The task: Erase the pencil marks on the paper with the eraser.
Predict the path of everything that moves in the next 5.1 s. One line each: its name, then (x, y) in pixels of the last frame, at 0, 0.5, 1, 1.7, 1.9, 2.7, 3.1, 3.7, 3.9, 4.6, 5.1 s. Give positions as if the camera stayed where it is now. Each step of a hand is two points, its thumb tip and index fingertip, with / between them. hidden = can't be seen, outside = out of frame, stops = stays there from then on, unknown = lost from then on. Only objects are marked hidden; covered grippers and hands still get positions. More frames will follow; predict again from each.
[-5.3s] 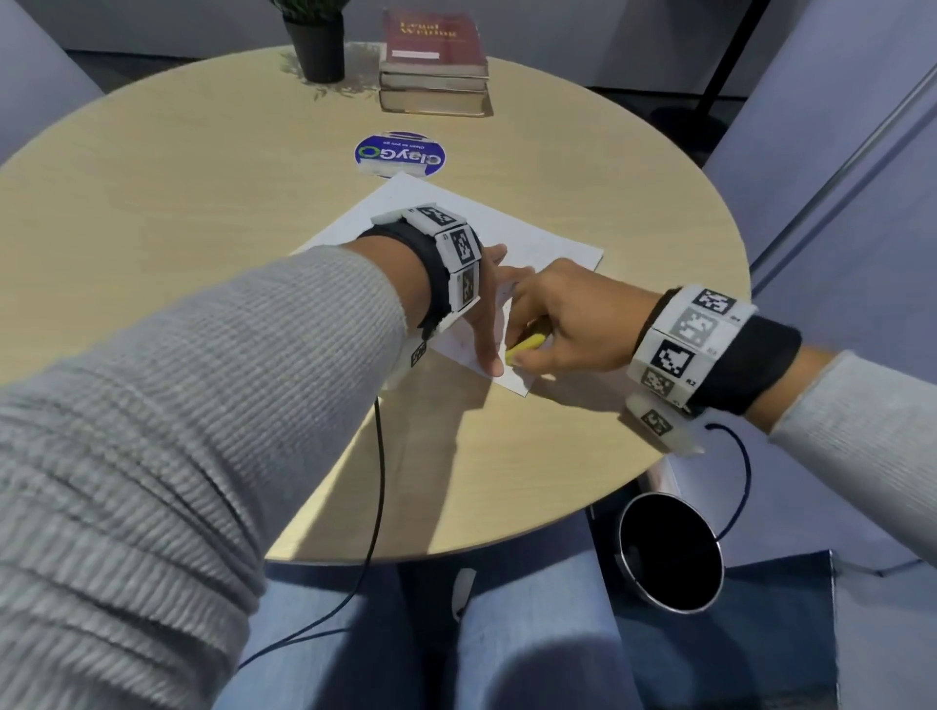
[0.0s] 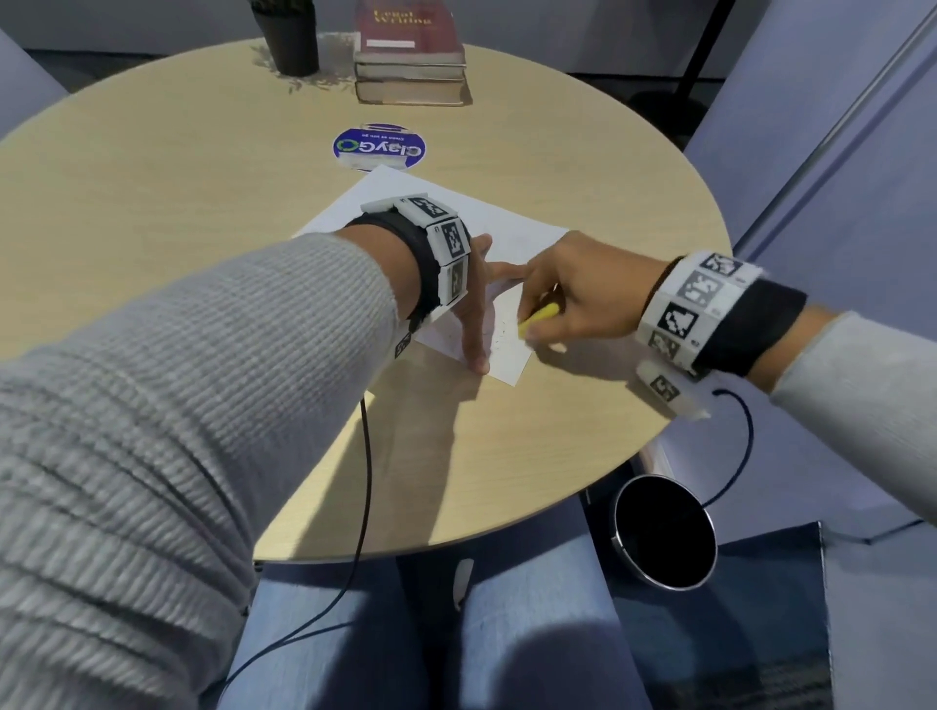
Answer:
yellow eraser: (539, 316) (558, 288) (599, 234) (560, 329) (556, 329) (550, 326) (541, 319) (534, 313) (527, 330) (543, 319) (520, 346)
white sheet of paper: (432, 263) (432, 263) (428, 281) (395, 316) stops
right hand: (526, 335)/(526, 330) (539, 307)/(540, 303) (603, 233)/(600, 222) (547, 340)/(540, 331) (544, 341)/(540, 335) (537, 341)/(530, 335) (528, 336)/(523, 329) (520, 328)/(516, 322) (514, 346)/(507, 340) (521, 337)/(522, 329) (508, 360)/(501, 354)

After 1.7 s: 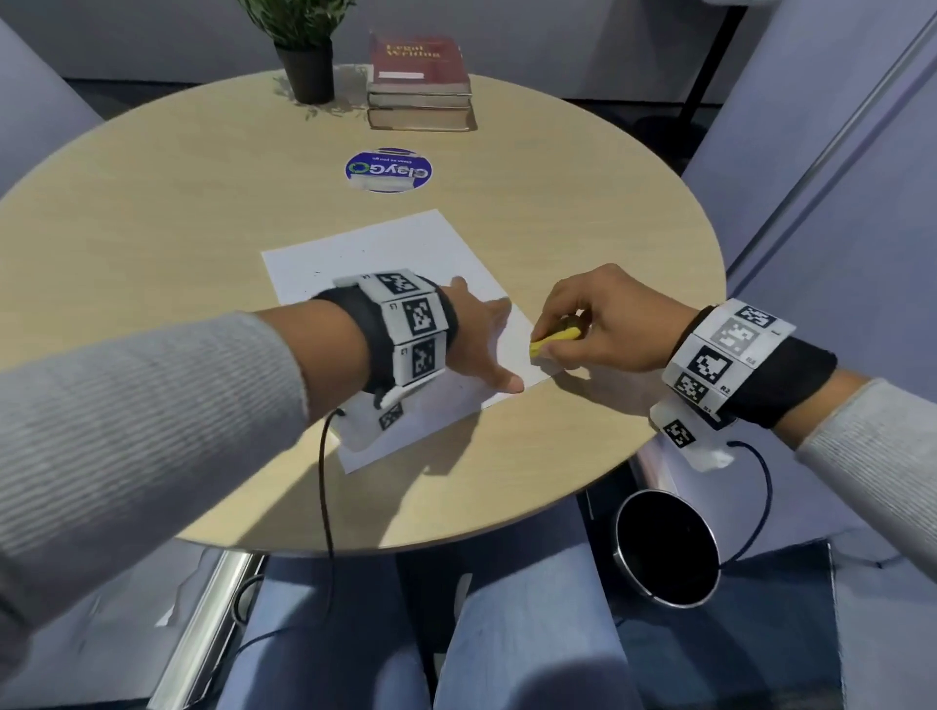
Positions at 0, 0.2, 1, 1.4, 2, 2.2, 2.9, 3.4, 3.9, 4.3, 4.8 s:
yellow eraser: (555, 340) (551, 340) (545, 337) (537, 330) (531, 325) (523, 340) (539, 330) (517, 356) (520, 311) (513, 313) (506, 361)
left hand: (532, 388)/(500, 313) (533, 385)/(520, 301) (531, 387)/(521, 298) (531, 388)/(520, 299) (510, 388)/(483, 294) (509, 392)/(484, 299) (509, 388)/(487, 285) (507, 392)/(491, 286) (507, 393)/(489, 288) (509, 391)/(491, 288) (471, 405)/(487, 288)
right hand: (542, 350)/(536, 342) (540, 350)/(536, 345) (533, 351)/(527, 345) (525, 346)/(520, 339) (517, 338)/(514, 333) (511, 355)/(505, 350) (518, 346)/(519, 339) (505, 369)/(499, 363) (503, 326)/(502, 321) (498, 327)/(496, 320) (494, 372)/(491, 366)

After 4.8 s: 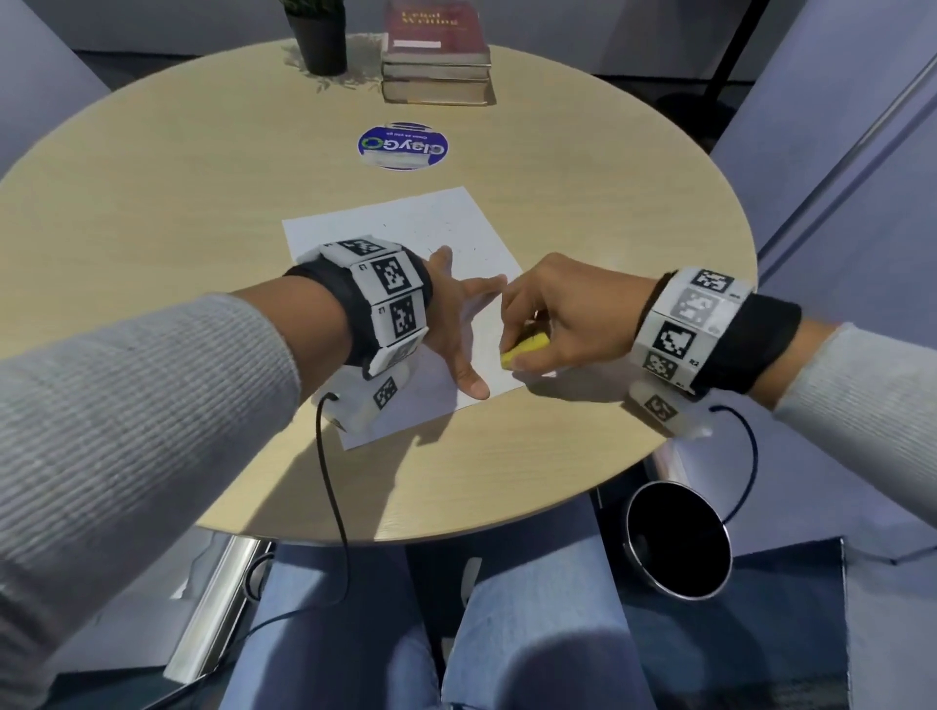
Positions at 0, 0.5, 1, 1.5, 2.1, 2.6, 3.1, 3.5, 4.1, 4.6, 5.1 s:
yellow eraser: (524, 348) (532, 301) (512, 353) (513, 332) (511, 325) (512, 358) (520, 337) (531, 285) (513, 304) (503, 358) (513, 314)
right hand: (512, 360)/(508, 354) (513, 317)/(514, 311) (502, 365)/(498, 360) (496, 347)/(495, 339) (499, 339)/(496, 334) (500, 370)/(497, 366) (501, 352)/(498, 343) (519, 294)/(520, 287) (498, 315)/(499, 311) (488, 374)/(489, 369) (494, 327)/(496, 321)

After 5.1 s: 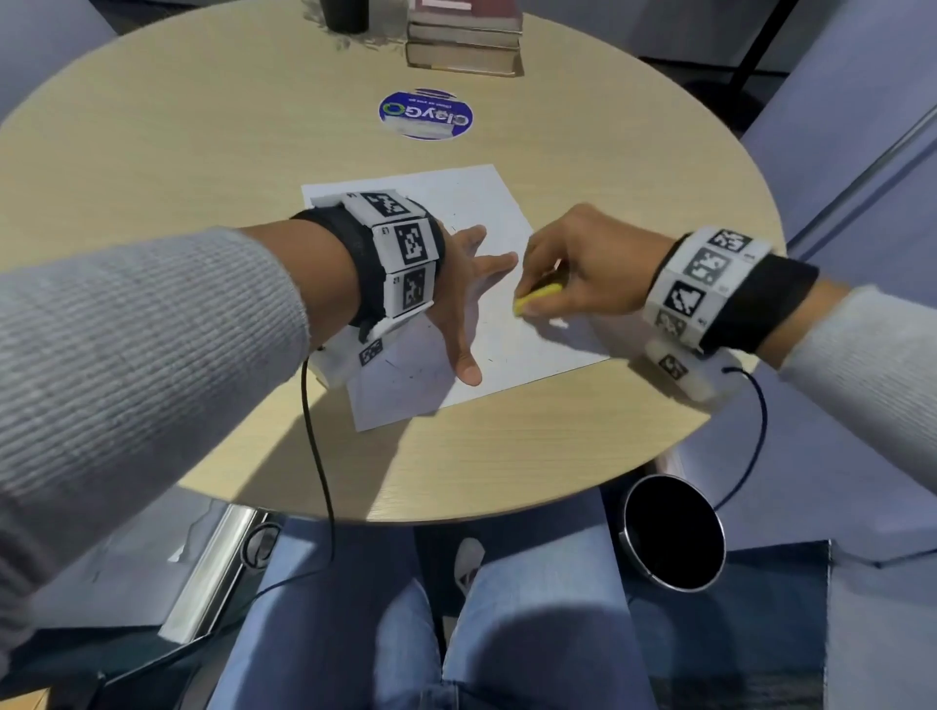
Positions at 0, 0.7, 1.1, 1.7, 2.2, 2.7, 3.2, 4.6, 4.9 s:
yellow eraser: (537, 297) (518, 332) (517, 316) (528, 273) (521, 301) (534, 270) (523, 274) (528, 304) (541, 337)
left hand: (477, 385)/(509, 261) (483, 386)/(515, 257) (488, 378)/(520, 266) (485, 392)/(518, 251) (508, 371)/(500, 240) (527, 375)/(501, 246) (504, 364)/(506, 244) (496, 362)/(499, 235) (502, 362)/(497, 239)
right hand: (518, 310)/(519, 304) (503, 344)/(501, 338) (496, 331)/(495, 323) (512, 283)/(513, 279) (501, 312)/(503, 307) (516, 279)/(517, 274) (509, 282)/(510, 276) (508, 315)/(509, 308) (527, 349)/(523, 341)

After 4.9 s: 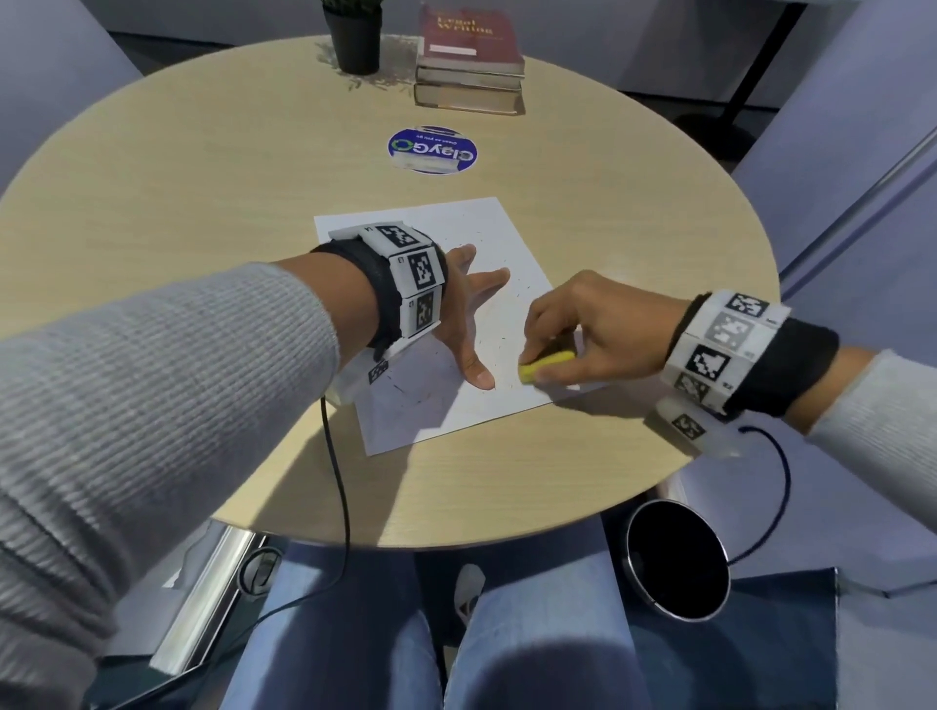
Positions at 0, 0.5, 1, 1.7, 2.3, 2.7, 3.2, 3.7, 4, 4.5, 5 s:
yellow eraser: (545, 365) (563, 348) (527, 270) (503, 321) (512, 284) (505, 299) (480, 335) (498, 283) (476, 329) (491, 277) (461, 316)
left hand: (507, 388)/(501, 269) (494, 382)/(503, 266) (493, 372)/(502, 243) (482, 403)/(493, 270) (471, 392)/(490, 266) (468, 391)/(492, 266) (460, 392)/(489, 279) (457, 369)/(447, 257) (453, 368)/(448, 252) stops
right hand: (531, 375)/(526, 368) (544, 359)/(544, 355) (525, 269)/(521, 265) (491, 329)/(490, 326) (501, 292)/(504, 286) (494, 306)/(495, 304) (471, 341)/(469, 339) (488, 292)/(488, 287) (466, 340)/(464, 336) (476, 287)/(478, 283) (452, 326)/(453, 322)

